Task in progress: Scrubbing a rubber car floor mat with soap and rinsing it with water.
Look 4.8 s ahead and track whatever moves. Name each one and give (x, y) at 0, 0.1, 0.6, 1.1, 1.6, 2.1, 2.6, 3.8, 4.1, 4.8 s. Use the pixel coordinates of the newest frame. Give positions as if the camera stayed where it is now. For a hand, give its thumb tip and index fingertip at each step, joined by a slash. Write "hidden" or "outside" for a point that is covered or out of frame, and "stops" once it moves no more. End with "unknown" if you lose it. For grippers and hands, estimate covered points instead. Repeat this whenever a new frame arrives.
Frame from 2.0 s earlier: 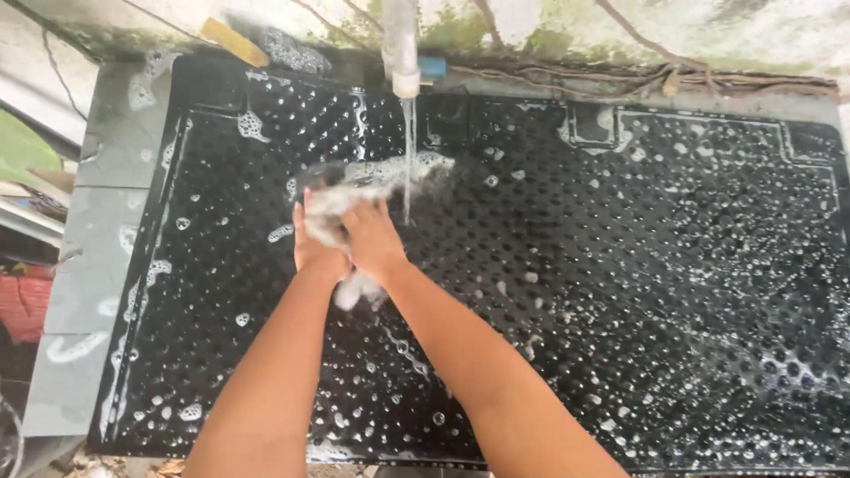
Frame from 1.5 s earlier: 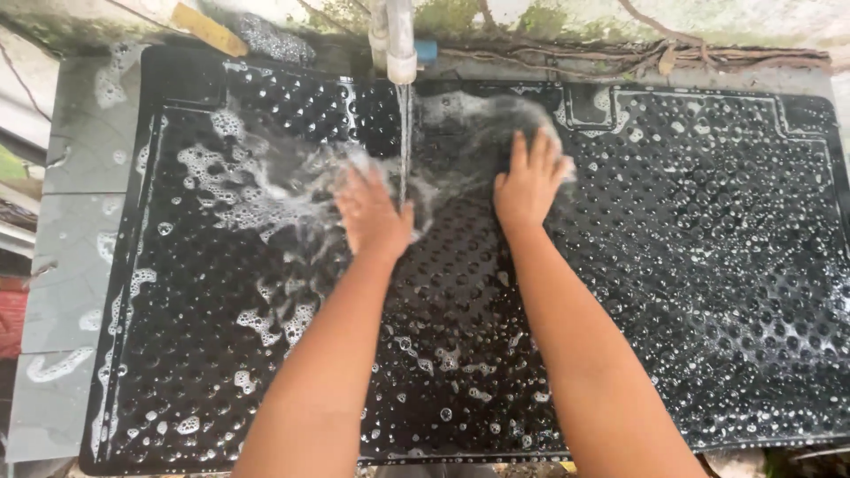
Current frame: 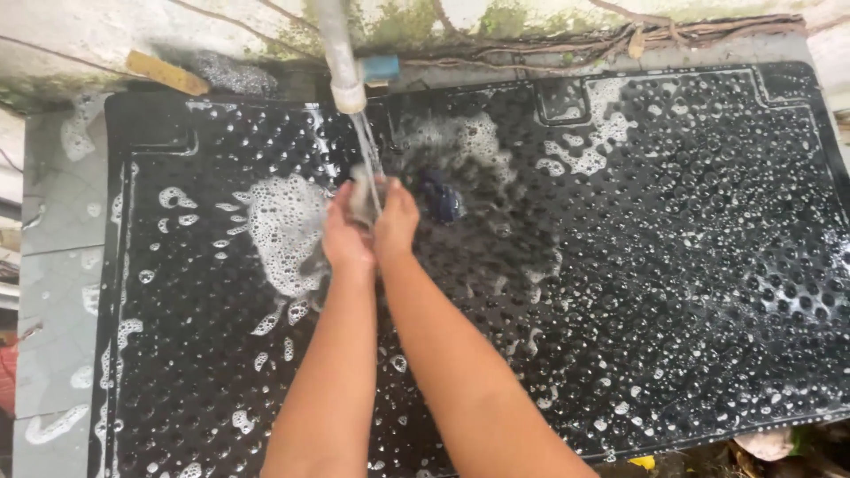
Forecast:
small blue scrub brush: (442, 199) (442, 199) (442, 199) (413, 186) (435, 236) (437, 241) (443, 240) (527, 123) (510, 160) (469, 248)
left hand: (331, 203)/(346, 186) (338, 194)/(352, 178) (585, 178)/(593, 154) (433, 206)/(420, 178) (437, 250)/(431, 225) (443, 255)/(433, 227) (450, 250)/(444, 230) (526, 147)/(530, 107) (584, 150)/(614, 92) (489, 244)/(439, 228)
right hand: (400, 177)/(382, 174) (398, 174)/(377, 169) (625, 144)/(605, 140) (583, 164)/(599, 119) (739, 130)/(789, 116) (687, 112)/(713, 71) (780, 118)/(835, 126) (593, 210)/(633, 172) (576, 223)/(586, 180) (715, 112)/(739, 78)

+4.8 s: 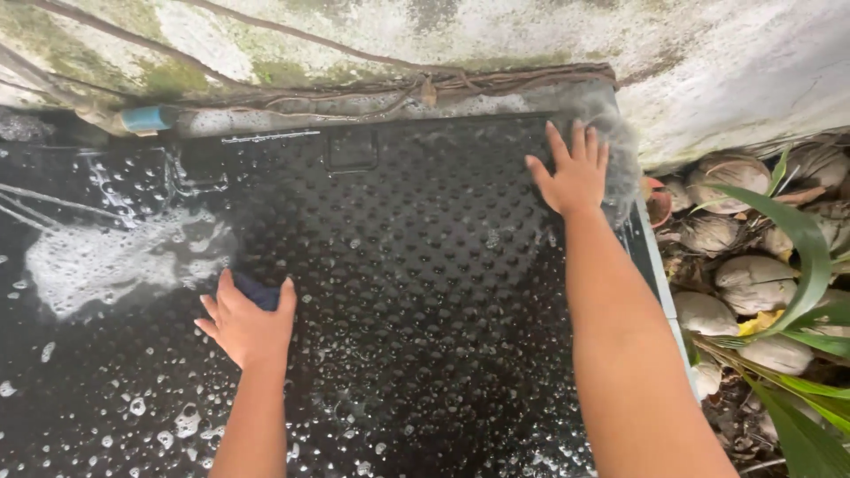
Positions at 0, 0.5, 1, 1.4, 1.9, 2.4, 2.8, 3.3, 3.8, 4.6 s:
small blue scrub brush: (258, 292) (260, 262) (154, 240) hidden hidden hidden hidden hidden hidden outside
left hand: (292, 286)/(232, 271) (265, 257)/(249, 229) (156, 233)/(146, 229) (416, 195)/(413, 173) (392, 213)/(385, 192) (551, 167)/(563, 143) (490, 226)/(505, 205) (324, 380)/(293, 322) (98, 407)/(21, 391) (23, 439)/outside
right hand: (519, 160)/(550, 125) (428, 275)/(455, 228) (551, 282)/(583, 239) (550, 283)/(582, 241) (566, 272)/(592, 238) (563, 275)/(594, 240) (568, 273)/(602, 241) (351, 335)/(338, 300) (341, 200)/(338, 179) (10, 303)/outside

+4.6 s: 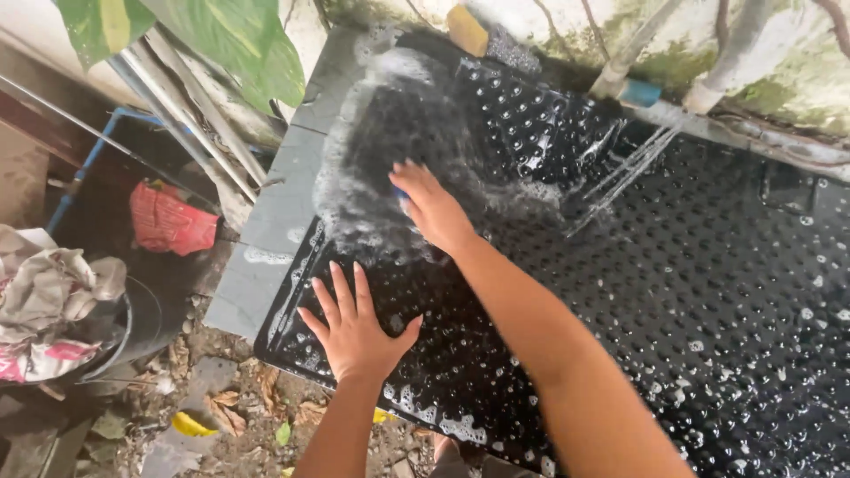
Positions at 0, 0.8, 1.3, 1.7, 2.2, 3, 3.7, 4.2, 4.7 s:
small blue scrub brush: (402, 190) (437, 135) (414, 141) hidden hidden hidden hidden hidden hidden
left hand: (420, 318)/(357, 263) (419, 319)/(356, 262) (424, 319)/(352, 262) (422, 317)/(350, 259) (417, 315)/(351, 261) (286, 338)/(263, 327) (296, 335)/(295, 349) (293, 323)/(271, 336) (402, 342)/(345, 332)
right hand: (409, 194)/(396, 169) (430, 146)/(444, 138) (421, 140)/(421, 145) (385, 109)/(381, 97) (598, 212)/(603, 202) (319, 319)/(300, 301) (301, 297)/(273, 292) (298, 331)/(283, 315) (645, 389)/(645, 356)

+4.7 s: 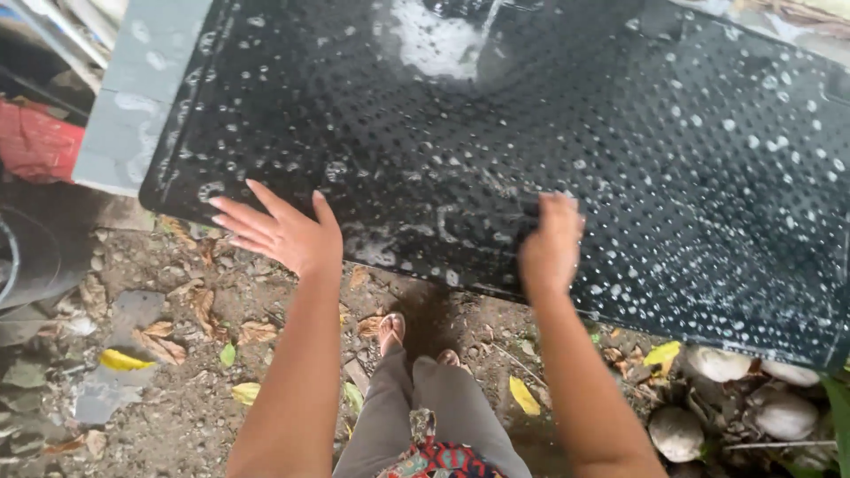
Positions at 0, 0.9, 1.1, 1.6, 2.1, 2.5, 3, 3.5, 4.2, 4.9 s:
small blue scrub brush: hidden (640, 285) (760, 303) (692, 207) (632, 124) (589, 65) (738, 213) (677, 146) (590, 50) (649, 208)
left hand: (313, 195)/(247, 183) (374, 192)/(338, 163) (371, 191)/(335, 159) (369, 172)/(314, 155) (372, 178)/(314, 153) (374, 175)/(318, 151) (372, 170)/(315, 146) (370, 175)/(313, 149) (368, 176)/(311, 154) (356, 172)/(302, 150)
right hand: (549, 229)/(547, 198) (647, 313)/(627, 286) (726, 314)/(739, 294) (412, 142)/(411, 105) (394, 68)/(384, 35) (572, 100)/(581, 53) (752, 227)/(768, 211) (403, 56)/(398, 30) (593, 73)/(591, 41) (647, 234)/(658, 194)

